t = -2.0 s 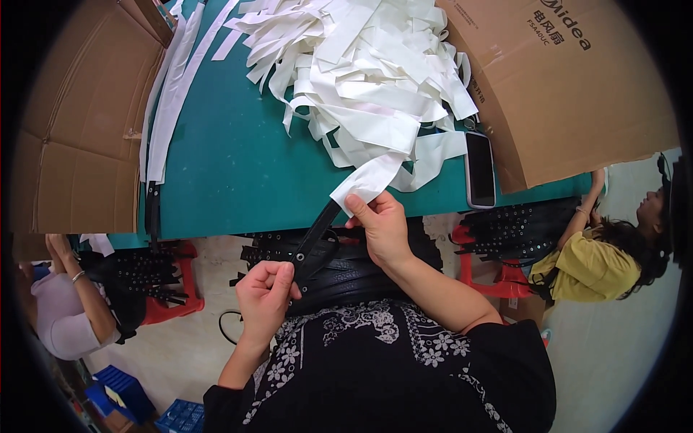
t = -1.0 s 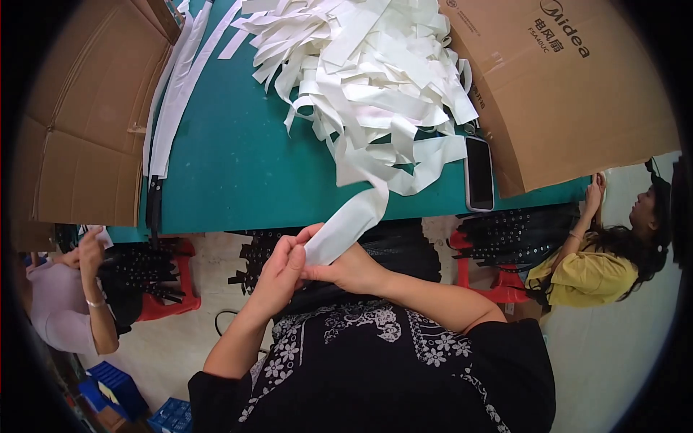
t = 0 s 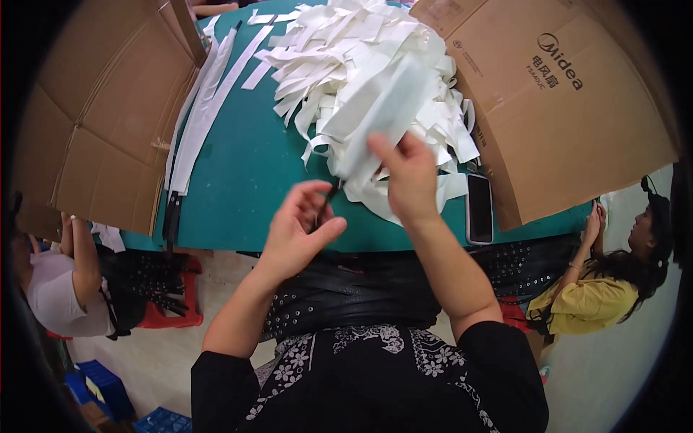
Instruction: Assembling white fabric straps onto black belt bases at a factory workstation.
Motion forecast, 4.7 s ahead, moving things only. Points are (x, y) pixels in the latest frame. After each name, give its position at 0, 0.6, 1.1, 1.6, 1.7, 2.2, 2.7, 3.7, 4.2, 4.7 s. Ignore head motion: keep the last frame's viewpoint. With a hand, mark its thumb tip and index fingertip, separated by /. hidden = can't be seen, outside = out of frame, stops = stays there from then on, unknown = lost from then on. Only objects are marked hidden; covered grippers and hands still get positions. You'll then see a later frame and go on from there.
black belt with metal eyelets: (327, 201) (400, 178) (364, 198) (287, 271) (276, 269) (223, 160) outside (352, 181) (342, 193) (346, 228)
white fabric sleeve: (384, 114) (459, 92) (407, 135) (336, 210) (343, 208) (267, 31) (318, 61) (378, 106) (379, 133) (389, 131)
left hand: (326, 205)/(331, 193) (369, 209)/(372, 208) (344, 229)/(351, 244) (286, 262)/(291, 276) (272, 279)/(272, 274) (233, 102)/(258, 113) outside (349, 212)/(346, 203) (335, 191)/(329, 209) (402, 88)/(381, 91)
right hand: (375, 143)/(372, 135) (453, 105)/(443, 101) (404, 143)/(399, 146) (304, 234)/(299, 233) (303, 237)/(296, 238) (271, 35)/(268, 42) unknown

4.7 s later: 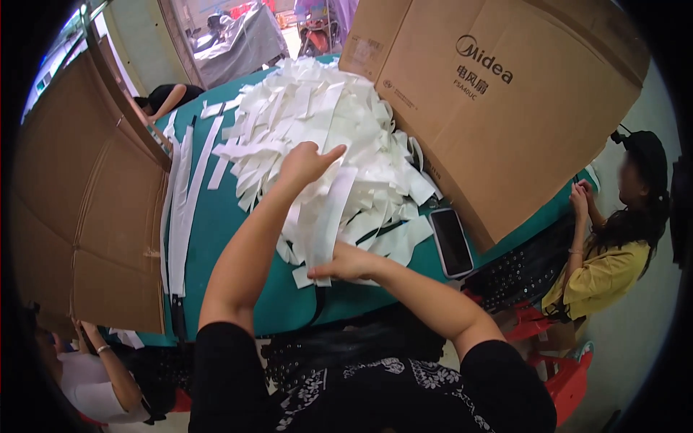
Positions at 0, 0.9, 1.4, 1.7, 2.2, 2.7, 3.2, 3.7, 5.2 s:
black belt with metal eyelets: (319, 303) (361, 283) (365, 293) (352, 282) (310, 286) (299, 300) (283, 334) (271, 331) (257, 356)
white fabric sleeve: (334, 206) (353, 167) (347, 157) (351, 156) (334, 192) (341, 196) (323, 233) (330, 233) (327, 250)
left hand: (334, 159)/(319, 167) (347, 78)/(356, 79) (305, 40)/(306, 52) (308, 85)/(299, 82) (306, 309)/(318, 321) (293, 309)/(304, 322) (281, 328)/(287, 335) (265, 341)/(269, 350) (258, 361)/(262, 366)
right hand: (311, 276)/(306, 259) (360, 272)/(354, 271) (364, 280)/(359, 281) (352, 260)/(348, 264) (310, 243)/(309, 247) (301, 272)/(300, 266) (278, 315)/(278, 307) (272, 313)/(273, 308) (254, 349)/(254, 344)

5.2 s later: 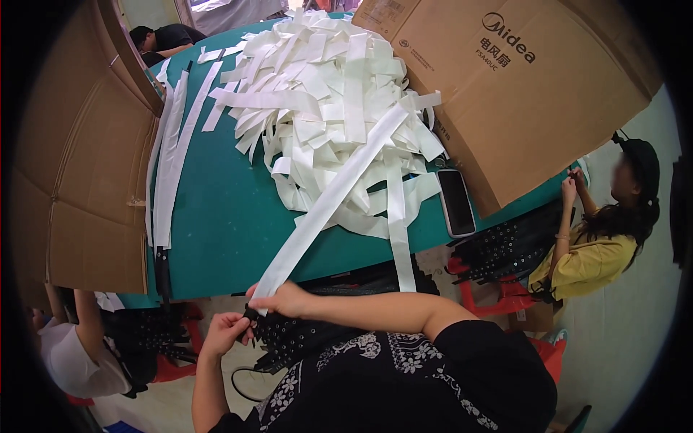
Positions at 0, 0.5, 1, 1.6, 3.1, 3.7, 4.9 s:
black belt with metal eyelets: (250, 314) (240, 341) (239, 355) (236, 350) (237, 379) (235, 388) (302, 273)
white fabric sleeve: (334, 197) (336, 222) (349, 241) (348, 241) (343, 255) (348, 261) (304, 273)
left hand: (250, 320)/(255, 325) (235, 344)/(239, 347) (237, 346)/(237, 329) (234, 353)/(235, 349) (230, 375)/(234, 370) (229, 367)/(233, 367) (196, 383)/(196, 380)
right hand: (248, 306)/(248, 300) (236, 334)/(235, 327) (235, 349)/(231, 337) (241, 341)/(238, 330) (236, 368)/(225, 333) (238, 381)/(226, 350) (425, 121)/(413, 117)

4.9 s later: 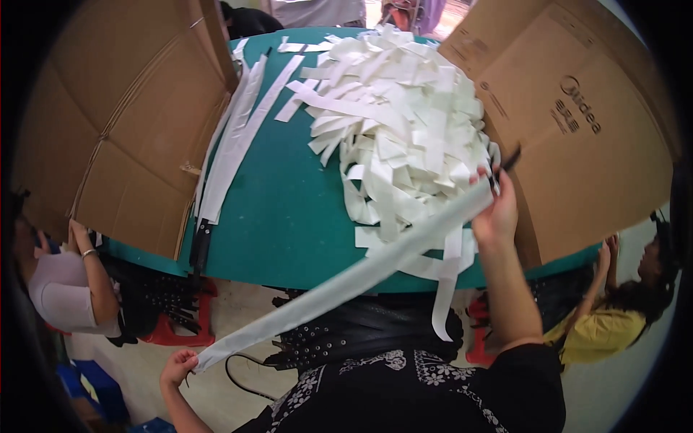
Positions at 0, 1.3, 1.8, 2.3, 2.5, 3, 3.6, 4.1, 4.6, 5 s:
black belt with metal eyelets: (346, 285) (219, 213) stops
white fabric sleeve: (346, 285) (236, 136) stops
white fabric sleeve: (452, 254) (448, 255) (478, 211) (473, 179) (474, 184) (459, 201) (501, 230) (513, 231) (495, 229) (476, 228)
black belt with metal eyelets: hidden hidden hidden hidden hidden hidden hidden hidden (375, 240) (406, 229)
left hand: (196, 360)/(197, 357) (410, 285)/(410, 280) (495, 118)/(496, 123) (439, 35)/(405, 26) (450, 88)/(442, 60) (442, 257)/(436, 266) (442, 303)/(441, 299) (458, 305)/(460, 299) (379, 272)/(385, 278) (422, 249)/(419, 252)
right hand: (502, 172)/(493, 165) (436, 327)/(436, 321) (452, 366)/(447, 363) (465, 246)/(459, 247) (467, 225)/(458, 226) (453, 247)/(446, 251) (480, 245)/(476, 249) (496, 248)/(491, 254) (479, 246)/(473, 249) (456, 250)/(448, 241)

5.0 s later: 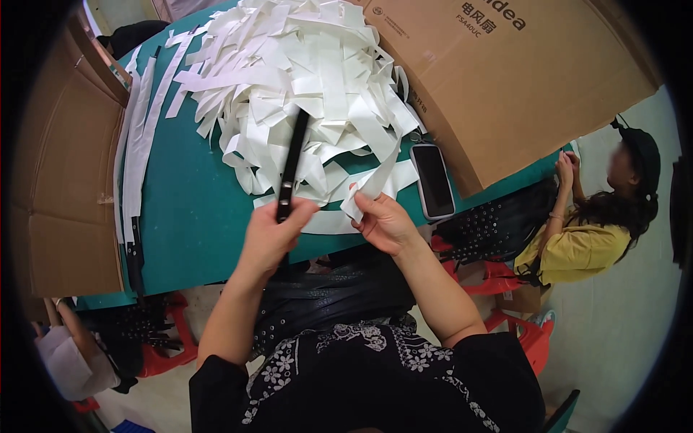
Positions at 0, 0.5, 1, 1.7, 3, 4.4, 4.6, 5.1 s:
white fabric sleeve: (384, 162) (376, 159) (369, 165) (393, 162) (375, 161) (359, 171) (357, 171) (345, 190)
black belt with metal eyelets: (287, 189) (311, 184) (309, 181) (323, 228) (305, 232) (284, 245) (280, 250) (268, 279)
left hand: (309, 207)/(312, 209) (338, 225)/(336, 215) (337, 228)/(324, 212) (296, 246)/(300, 270) (283, 245)/(292, 267) (283, 238)/(286, 250) (268, 255)/(273, 267) (270, 268)/(272, 282)
right hand: (361, 194)/(352, 186) (347, 211)/(344, 210) (332, 219)/(330, 212) (364, 168)/(354, 174) (339, 188)/(336, 192) (293, 219)/(298, 214) (296, 219)/(299, 214) (273, 255)/(270, 251)

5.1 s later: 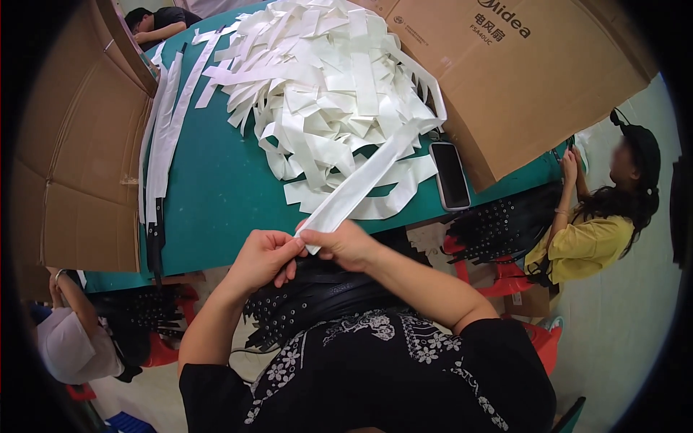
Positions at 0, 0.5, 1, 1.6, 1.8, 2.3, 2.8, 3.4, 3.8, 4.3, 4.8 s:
white fabric sleeve: (374, 173) (362, 183) (362, 189) (354, 203) (355, 210) (364, 203) (363, 198) (371, 204) (348, 219) (334, 230) (355, 171)
black belt with metal eyelets: (298, 255) (269, 275) (264, 283) (255, 291) (258, 284) (256, 293) (254, 300) (259, 296) (239, 323) (236, 337) (239, 342)
left hand: (301, 244)/(301, 258) (274, 282)/(279, 287) (261, 288)/(265, 297) (244, 300)/(251, 308) (253, 294)/(258, 302) (247, 300)/(250, 312) (248, 303)/(251, 312) (250, 302)/(255, 308) (233, 323)/(238, 330) (238, 312)/(244, 317) (246, 335)/(250, 333)
right hand: (305, 230)/(301, 229) (281, 256)/(280, 253) (262, 269)/(262, 266) (266, 272)/(263, 260) (262, 283)/(259, 273) (261, 281)/(259, 266) (253, 291)/(253, 279) (260, 282)/(259, 274) (236, 315)/(235, 303) (247, 335)/(230, 311) (429, 20)/(425, 16)

